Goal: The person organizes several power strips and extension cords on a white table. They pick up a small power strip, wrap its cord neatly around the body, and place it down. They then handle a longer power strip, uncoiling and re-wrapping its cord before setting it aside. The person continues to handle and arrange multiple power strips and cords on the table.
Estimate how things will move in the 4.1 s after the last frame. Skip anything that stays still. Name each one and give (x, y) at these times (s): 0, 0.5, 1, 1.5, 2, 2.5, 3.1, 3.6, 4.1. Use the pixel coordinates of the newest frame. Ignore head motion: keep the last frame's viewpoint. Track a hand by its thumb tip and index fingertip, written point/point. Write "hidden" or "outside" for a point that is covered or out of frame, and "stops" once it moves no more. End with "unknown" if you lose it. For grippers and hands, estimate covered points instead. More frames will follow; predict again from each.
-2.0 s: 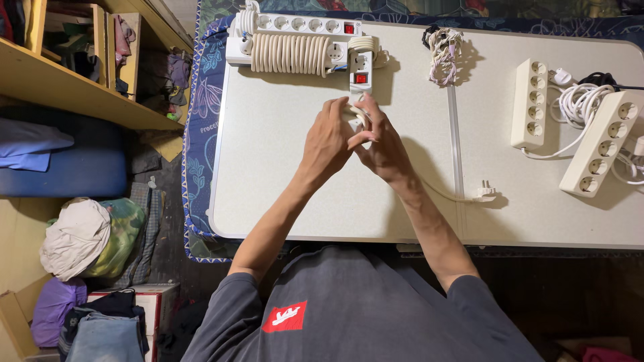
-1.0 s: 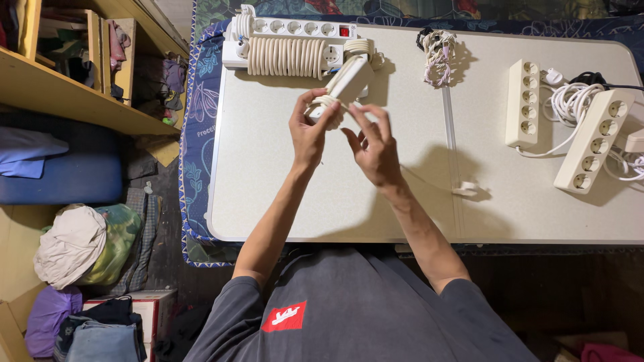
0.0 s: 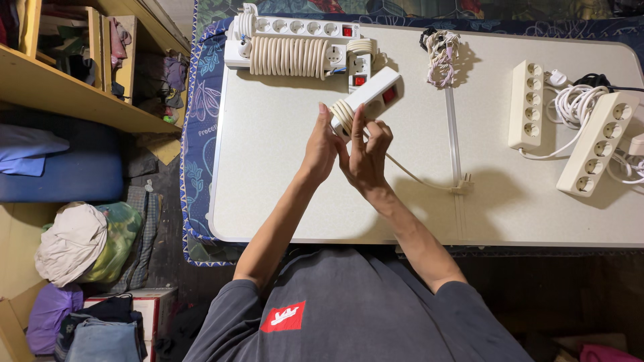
small white power strip with red switch and beige cord: (368, 103) (361, 98) (364, 95) (352, 98) (347, 127) (350, 125) (349, 127) (359, 128) (355, 123)
left hand: (320, 108)/(349, 105) (323, 107)/(341, 99) (332, 112)/(336, 96) (343, 123)/(336, 95) (354, 165)/(347, 101) (357, 148)/(356, 96) (362, 149)/(348, 109) (358, 143)/(357, 93) (366, 139)/(351, 107)
right hand: (333, 135)/(362, 108) (338, 136)/(358, 111) (336, 134)/(354, 109) (341, 132)/(366, 103) (357, 143)/(356, 111) (361, 134)/(361, 112) (359, 130)/(359, 105) (350, 143)/(363, 96) (363, 131)/(360, 118)

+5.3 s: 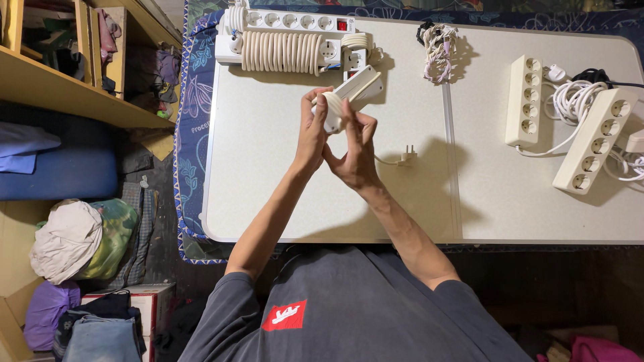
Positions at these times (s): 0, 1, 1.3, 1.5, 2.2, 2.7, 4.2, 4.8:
small white power strip with red switch and beige cord: (349, 99) (354, 122) (348, 120) (344, 121) (354, 101) (369, 122) (382, 138) (384, 117)
left hand: (319, 101)/(327, 92) (363, 153)/(355, 91) (362, 140)/(343, 98) (358, 135)/(336, 99) (361, 124)/(348, 74) (380, 129)/(389, 90) (387, 138)/(385, 94) (368, 84)/(379, 85)
right hand: (322, 145)/(349, 103) (367, 124)/(362, 102) (359, 121)/(358, 99) (356, 122)/(358, 101) (374, 142)/(375, 137) (388, 130)/(402, 118) (388, 112)/(378, 110) (383, 110)/(382, 99)

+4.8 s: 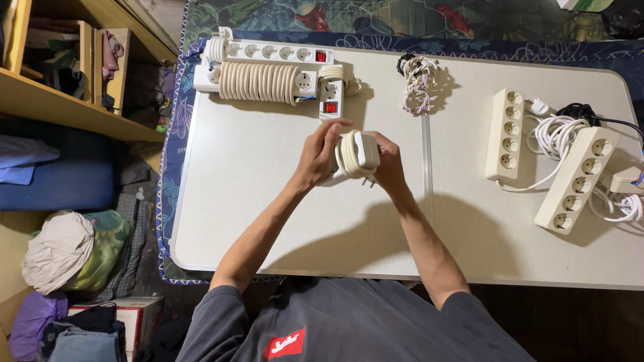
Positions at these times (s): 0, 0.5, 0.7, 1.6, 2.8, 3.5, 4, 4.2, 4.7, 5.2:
small white power strip with red switch and beige cord: (355, 157) (353, 130) (355, 126) (360, 141) (362, 114) (362, 114) (363, 112) (363, 112) (368, 112) (380, 98)
left hand: (336, 126)/(350, 125) (328, 109)/(337, 105) (351, 129)/(340, 93) (344, 141)/(356, 108) (356, 107)/(352, 76) (362, 113)/(356, 82) (356, 110)/(353, 82) (356, 110)/(353, 82) (361, 110)/(359, 81) (375, 93)/(374, 64)
right hand: (356, 150)/(355, 138) (361, 142)/(360, 124) (369, 138)/(365, 120) (380, 138)/(376, 116) (374, 116)/(378, 90) (367, 111)/(375, 95) (362, 112)/(377, 85) (361, 109)/(379, 85) (372, 108)/(378, 85) (387, 90)/(394, 69)

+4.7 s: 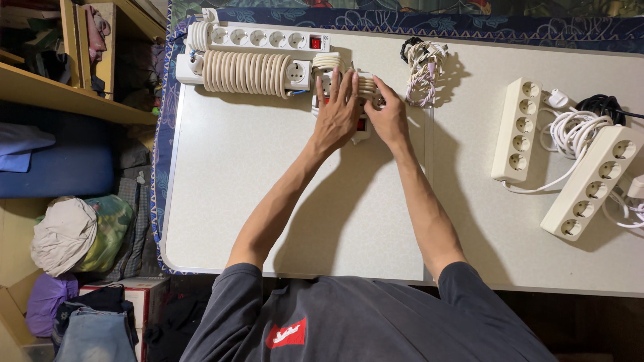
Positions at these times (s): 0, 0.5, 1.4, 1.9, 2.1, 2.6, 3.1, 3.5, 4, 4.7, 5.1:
small white power strip with red switch and beige cord: (363, 107) (378, 91) (379, 89) (384, 87) (385, 87) (394, 87) (394, 86) (384, 92) (373, 91) stops
left hand: (356, 104)/(353, 73) (372, 85)/(372, 52) (374, 82)/(372, 47) (394, 91)/(386, 55) (388, 92)/(387, 54) (400, 90)/(405, 64) (397, 91)/(397, 51) (387, 78)/(386, 49) (329, 115)/(338, 80) (261, 127)/(281, 88) (290, 161)/(307, 122)
right hand: (369, 101)/(376, 76) (386, 81)/(394, 57) (397, 81)/(405, 58) (399, 88)/(396, 68) (399, 88)/(398, 73) (407, 88)/(405, 65) (404, 79)/(404, 58) (399, 71)/(398, 67) (351, 93)/(344, 67) (289, 160)/(288, 118) (316, 146)/(316, 118)

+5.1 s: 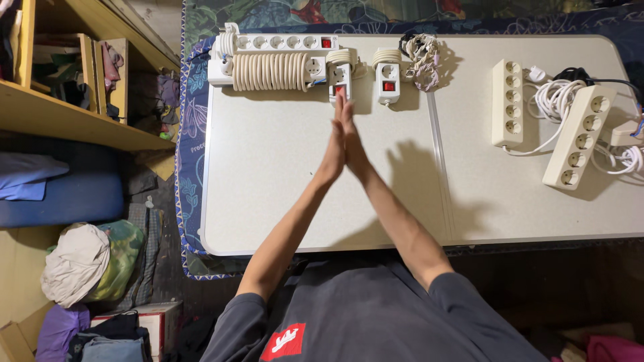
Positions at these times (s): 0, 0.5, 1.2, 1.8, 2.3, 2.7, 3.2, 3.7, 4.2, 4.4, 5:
long cream five-socket power strip: (580, 137) (580, 137) (580, 137) (580, 137) (580, 137) (580, 137) (580, 137) (580, 137) (580, 137) (580, 137) (553, 137)
left hand: (333, 122)/(339, 94) (345, 129)/(351, 97) (374, 116)/(379, 86) (378, 109)/(374, 108) (389, 113)/(391, 107) (426, 103)/(409, 122) (465, 98)/(450, 109) (501, 103)/(480, 112) (505, 106)/(513, 93) (529, 107)/(533, 94) (571, 120)/(540, 93)
right hand: (353, 108)/(343, 92) (365, 99)/(351, 85) (389, 88)/(372, 73) (383, 115)/(393, 124) (391, 120)/(394, 118) (430, 104)/(436, 117) (468, 98)/(475, 115) (530, 96)/(512, 108) (522, 121)/(514, 116) (547, 116)/(544, 110) (573, 120)/(578, 109)

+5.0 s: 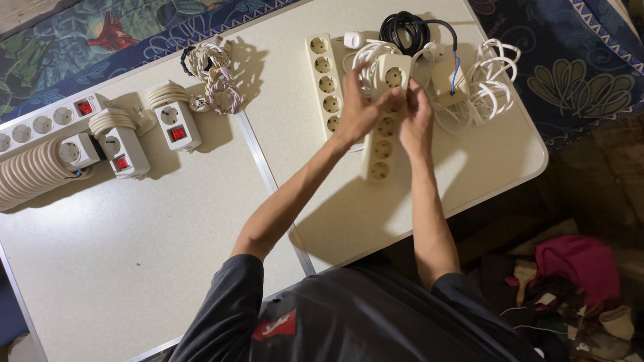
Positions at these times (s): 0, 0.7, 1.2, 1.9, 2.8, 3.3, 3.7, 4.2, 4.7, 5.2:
long cream five-socket power strip: (386, 118) (356, 129) (367, 129) stops
small cream socket block with coiled black cable: (450, 85) (450, 85) (443, 88) (445, 30) (426, 14) outside (279, 70) (290, 102) (279, 106) (279, 106)
left hand: (394, 94)/(366, 65) (367, 81)/(351, 64) (384, 86)/(352, 53) (383, 29)/(386, 1) (419, 1)/(404, 9) outside (268, 70)/(256, 52) (284, 105)/(263, 95) (316, 107)/(300, 79) (395, 133)/(357, 89)
right hand: (400, 91)/(404, 74) (404, 87)/(406, 72) (418, 91)/(457, 59) (451, 41)/(470, 26) (437, 11)/(443, 19) outside (294, 83)/(313, 70) (300, 103)/(310, 99) (345, 110)/(346, 96) (436, 114)/(488, 75)

